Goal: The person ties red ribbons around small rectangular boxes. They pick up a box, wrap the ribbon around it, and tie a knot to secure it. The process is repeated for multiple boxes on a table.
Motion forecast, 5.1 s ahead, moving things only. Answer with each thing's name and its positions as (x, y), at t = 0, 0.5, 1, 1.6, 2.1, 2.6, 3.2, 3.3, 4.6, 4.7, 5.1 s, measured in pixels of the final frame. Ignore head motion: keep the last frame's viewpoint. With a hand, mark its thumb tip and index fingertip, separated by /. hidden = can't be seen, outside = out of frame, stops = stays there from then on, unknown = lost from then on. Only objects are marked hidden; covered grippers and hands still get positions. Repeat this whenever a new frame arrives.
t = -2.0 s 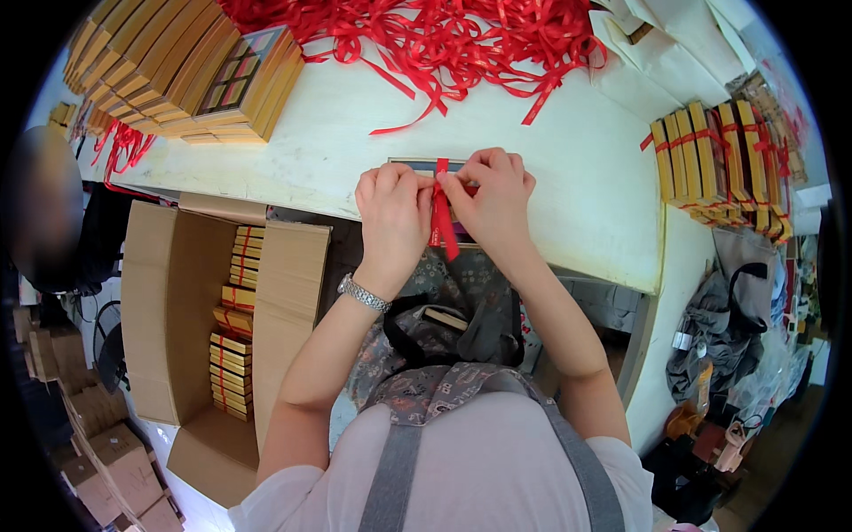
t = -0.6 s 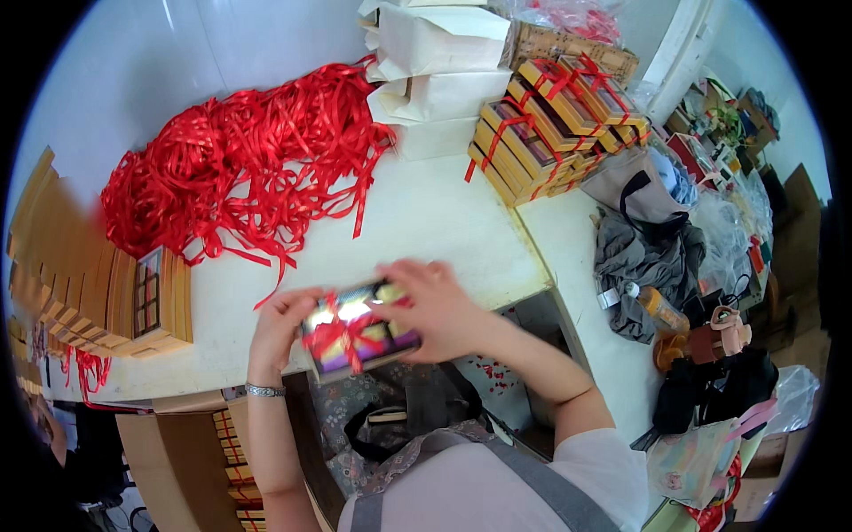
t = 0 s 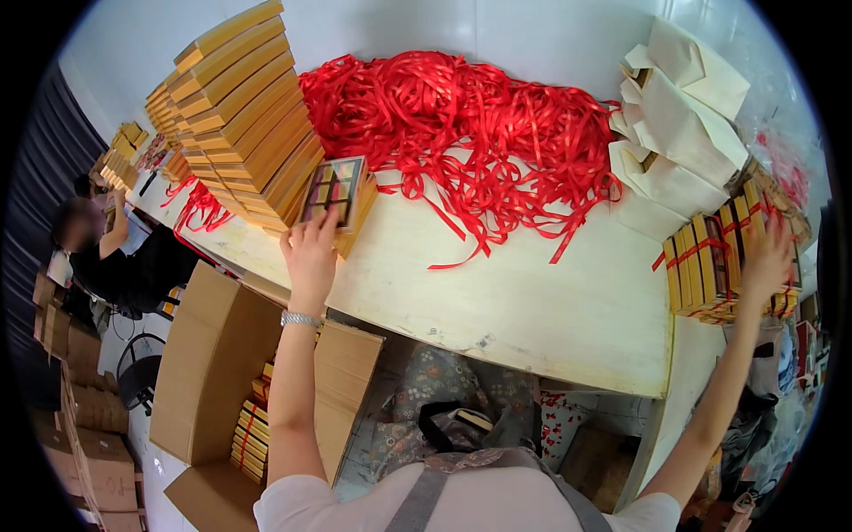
gold gift box with window lid: (333, 194) (354, 227) (464, 289) (464, 289) (464, 289) (436, 371) (472, 447) (475, 449) (467, 499) (464, 501) (468, 506)
red satin ribbon: (469, 255) (471, 226) (597, 427) (560, 240) (461, 281) (446, 356) (480, 458) (482, 459) (463, 481) (468, 477) (485, 482)
left hand: (340, 250)/(335, 214) (381, 272)/(392, 237) (516, 417)/(530, 398) (529, 341)/(542, 293) (444, 298)/(445, 311) (410, 368)/(408, 370) (444, 470)/(454, 436) (443, 474)/(455, 438) (466, 493)/(477, 468) (469, 491)/(474, 458) (472, 496)/(475, 491)
right hand: (746, 230)/(764, 219) (498, 247)/(494, 232) (745, 414)/(751, 422) (628, 161)/(620, 166) (473, 286)/(476, 282) (464, 353)/(471, 351) (531, 428)/(529, 425) (526, 426)/(523, 423) (486, 488)/(467, 480) (484, 486)/(467, 478) (498, 488)/(494, 488)

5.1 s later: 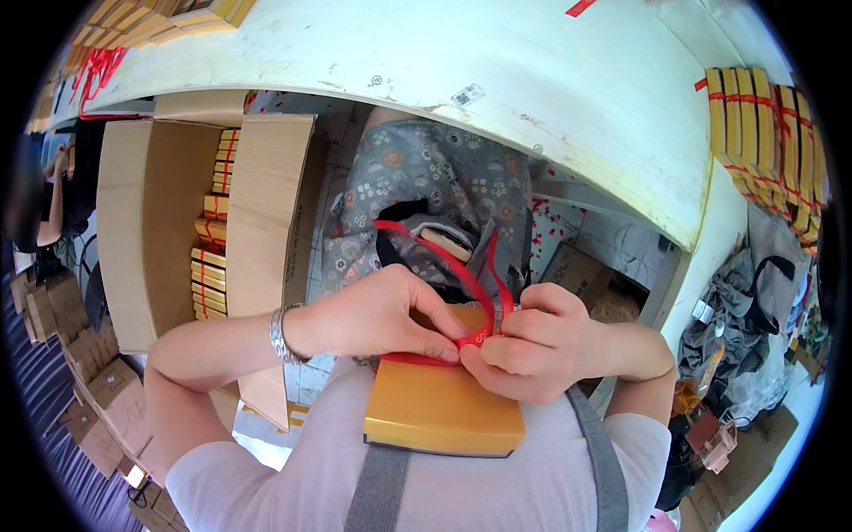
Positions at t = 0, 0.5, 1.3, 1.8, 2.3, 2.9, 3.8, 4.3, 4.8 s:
gold gift box with window lid: (445, 392) (449, 392) (426, 311) (468, 29) (498, 25) outside outside outside (446, 8)
red satin ribbon: (469, 342) (458, 332) (415, 265) (434, 64) (440, 72) (455, 33) (431, 21) (418, 54) (428, 61)
left hand: (449, 360)/(453, 350) (445, 355)/(446, 343) (377, 350)/(377, 281) (369, 52)/(367, 62) (387, 61)/(371, 58) (434, 35)/(429, 16) (393, 47)/(424, 12) (381, 55)/(396, 56) (361, 32)/(362, 5)
right hand: (489, 352)/(484, 355) (491, 347)/(481, 336) (474, 259)/(456, 253) (535, 85)/(536, 94) (516, 120)/(560, 137) (479, 2)/outside (464, 17)/(445, 23) (421, 22)/(407, 21) (455, 93)/(458, 75)

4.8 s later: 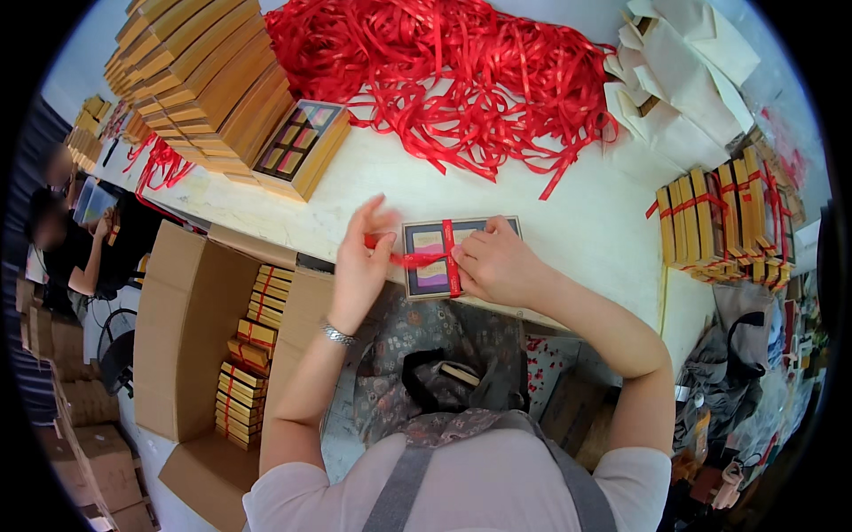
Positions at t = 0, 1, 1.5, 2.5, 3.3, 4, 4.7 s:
gold gift box with window lid: (462, 257) (487, 234) (492, 235) (475, 282) (477, 249) (458, 257) (465, 280)
left hand: (404, 234)/(404, 213) (435, 265)/(436, 257) (444, 272)/(449, 261) (446, 247)/(451, 234) (439, 257)/(432, 235) (450, 249)/(447, 236) (443, 245)/(439, 239)
right hand: (464, 275)/(465, 262) (448, 267)/(458, 268) (456, 211)/(441, 208) (452, 266)/(461, 267) (459, 258)/(456, 247) (462, 248)/(467, 246) (461, 232)/(474, 238)

